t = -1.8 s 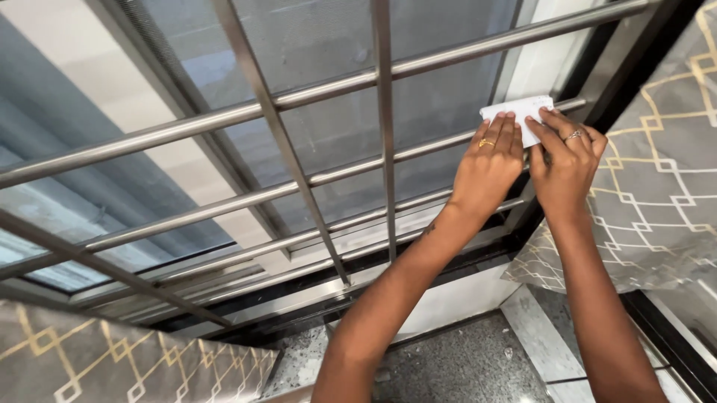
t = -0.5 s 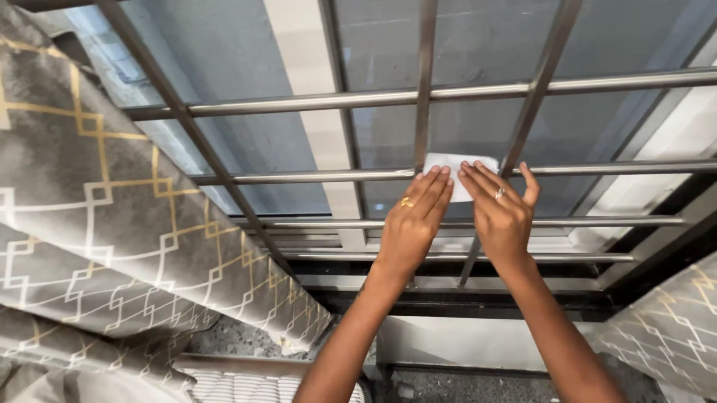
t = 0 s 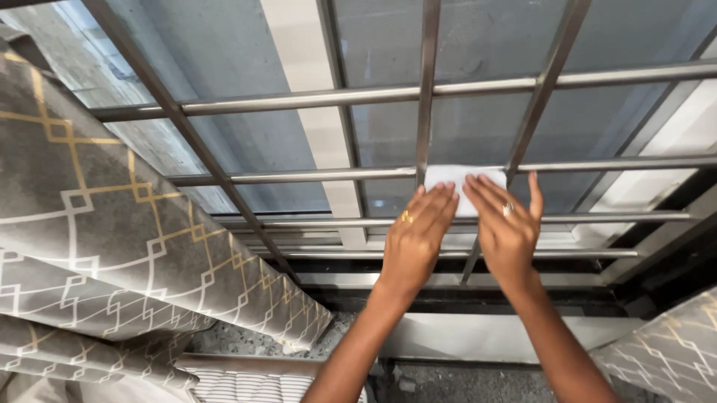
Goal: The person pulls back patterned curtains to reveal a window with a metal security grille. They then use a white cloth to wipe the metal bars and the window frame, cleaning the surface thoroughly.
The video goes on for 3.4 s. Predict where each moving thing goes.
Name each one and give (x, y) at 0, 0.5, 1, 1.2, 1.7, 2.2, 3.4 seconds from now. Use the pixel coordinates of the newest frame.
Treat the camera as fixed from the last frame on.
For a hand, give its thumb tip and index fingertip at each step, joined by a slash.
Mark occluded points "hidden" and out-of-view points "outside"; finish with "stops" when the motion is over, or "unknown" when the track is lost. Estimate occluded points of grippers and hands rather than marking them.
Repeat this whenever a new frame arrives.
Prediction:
folded white cloth: (465, 189) (370, 179) (288, 178) (265, 182) (219, 122) (313, 111) (491, 100)
left hand: (442, 219)/(455, 193) (346, 204)/(356, 180) (261, 212)/(276, 181) (241, 214)/(251, 184) (194, 159)/(202, 129) (283, 147)/(293, 117) (471, 143)/(489, 117)
right hand: (478, 200)/(462, 185) (384, 192)/(366, 178) (310, 191)/(288, 172) (290, 193)/(266, 179) (240, 140)/(211, 120) (334, 132)/(305, 112) (516, 107)/(493, 98)

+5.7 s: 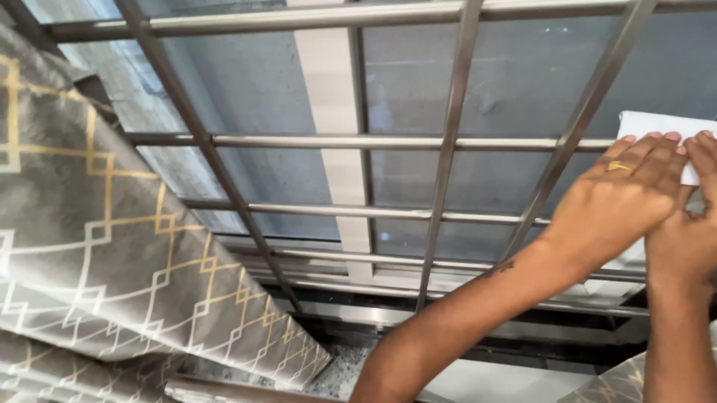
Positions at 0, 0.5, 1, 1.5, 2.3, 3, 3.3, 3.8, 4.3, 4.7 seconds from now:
folded white cloth: (669, 143) (579, 212) (656, 224) (714, 269) (587, 273) (541, 288) (515, 319) (466, 301) (459, 294) (459, 292)
left hand: (663, 178)/(668, 148) (566, 245)/(581, 218) (644, 248)/(660, 224) (687, 289)/(708, 270) (574, 295)/(591, 276) (525, 310)/(543, 294) (506, 339)/(520, 326) (450, 318)/(463, 301) (448, 313)/(459, 296) (449, 314)/(459, 295)

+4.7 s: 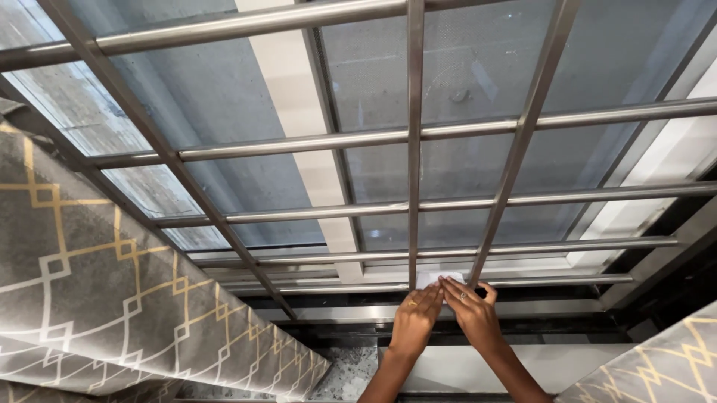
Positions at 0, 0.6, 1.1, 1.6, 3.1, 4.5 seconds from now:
folded white cloth: (440, 284) (440, 293) (462, 315) (513, 285) (495, 323) (433, 330)
left hand: (433, 307)/(440, 288) (430, 320)/(441, 299) (454, 342)/(467, 325) (515, 316)/(527, 303) (480, 342)/(497, 329) (417, 354)/(435, 335)
right hand: (455, 299)/(443, 288) (458, 313)/(443, 299) (484, 335)/(471, 322) (537, 304)/(524, 286) (512, 341)/(502, 323) (452, 346)/(439, 331)

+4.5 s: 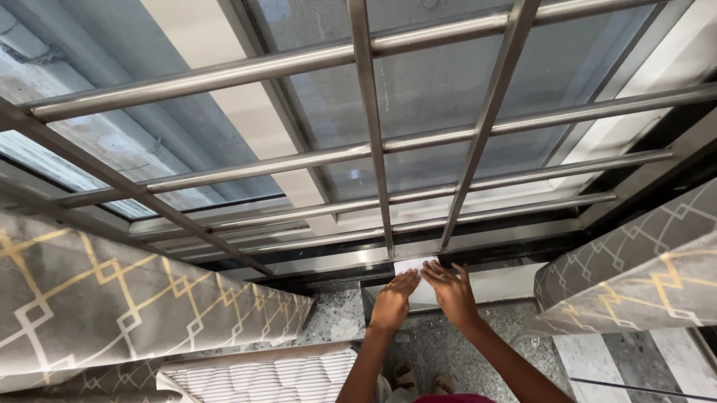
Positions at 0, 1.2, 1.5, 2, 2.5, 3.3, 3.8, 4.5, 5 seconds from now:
folded white cloth: (417, 270) (380, 275) (375, 277) (400, 293) (418, 252) (437, 259) (458, 242) (469, 229) (501, 134)
left hand: (402, 295)/(419, 275) (365, 303)/(380, 279) (360, 303)/(375, 280) (384, 312)/(400, 289) (417, 276)/(426, 261) (423, 277)/(436, 262) (440, 254)/(454, 240) (448, 250)/(464, 236) (474, 186)/(498, 164)
right hand: (436, 282)/(423, 271) (401, 290)/(386, 277) (398, 290)/(381, 278) (424, 300)/(407, 287) (445, 263)/(427, 254) (452, 272)/(444, 261) (467, 250)/(461, 240) (478, 242)/(470, 232) (525, 143)/(517, 145)

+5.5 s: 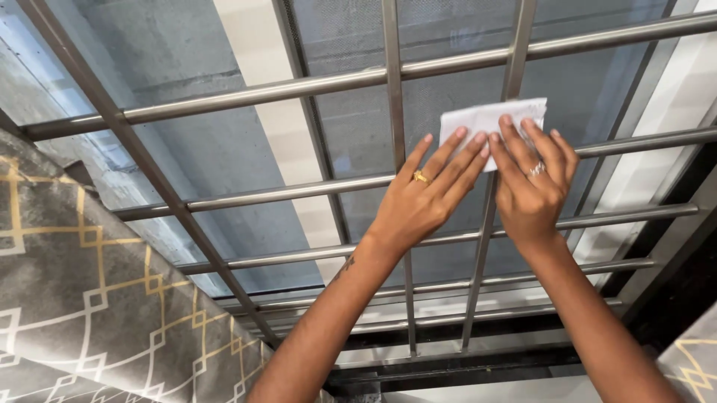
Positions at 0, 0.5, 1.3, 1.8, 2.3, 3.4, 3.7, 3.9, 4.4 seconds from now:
folded white cloth: (493, 132) (457, 70) (592, 47) (687, 27) outside (433, 68) (447, 78) (355, 93) (208, 118)
left hand: (466, 180)/(484, 146) (435, 116)/(448, 76) (589, 89)/(612, 36) (671, 42)/(663, 41) outside (413, 99)/(422, 62) (402, 115)/(417, 75) (349, 125)/(352, 85) (190, 151)/(189, 118)
right hand: (504, 151)/(491, 138) (473, 98)/(456, 77) (646, 81)/(619, 52) (710, 62)/(712, 38) outside (464, 76)/(442, 79) (460, 89)/(438, 81) (387, 97)/(373, 97) (242, 122)/(213, 115)

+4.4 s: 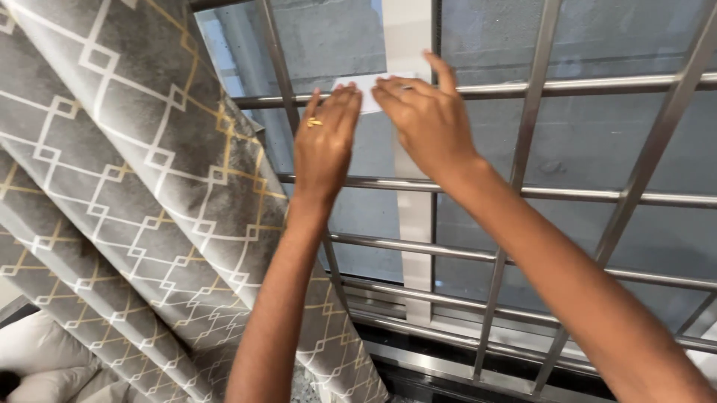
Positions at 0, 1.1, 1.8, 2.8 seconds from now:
folded white cloth: (372, 93) outside outside outside
left hand: (349, 118)/(357, 90) outside (552, 0)/outside outside
right hand: (399, 101)/(377, 91) outside outside outside

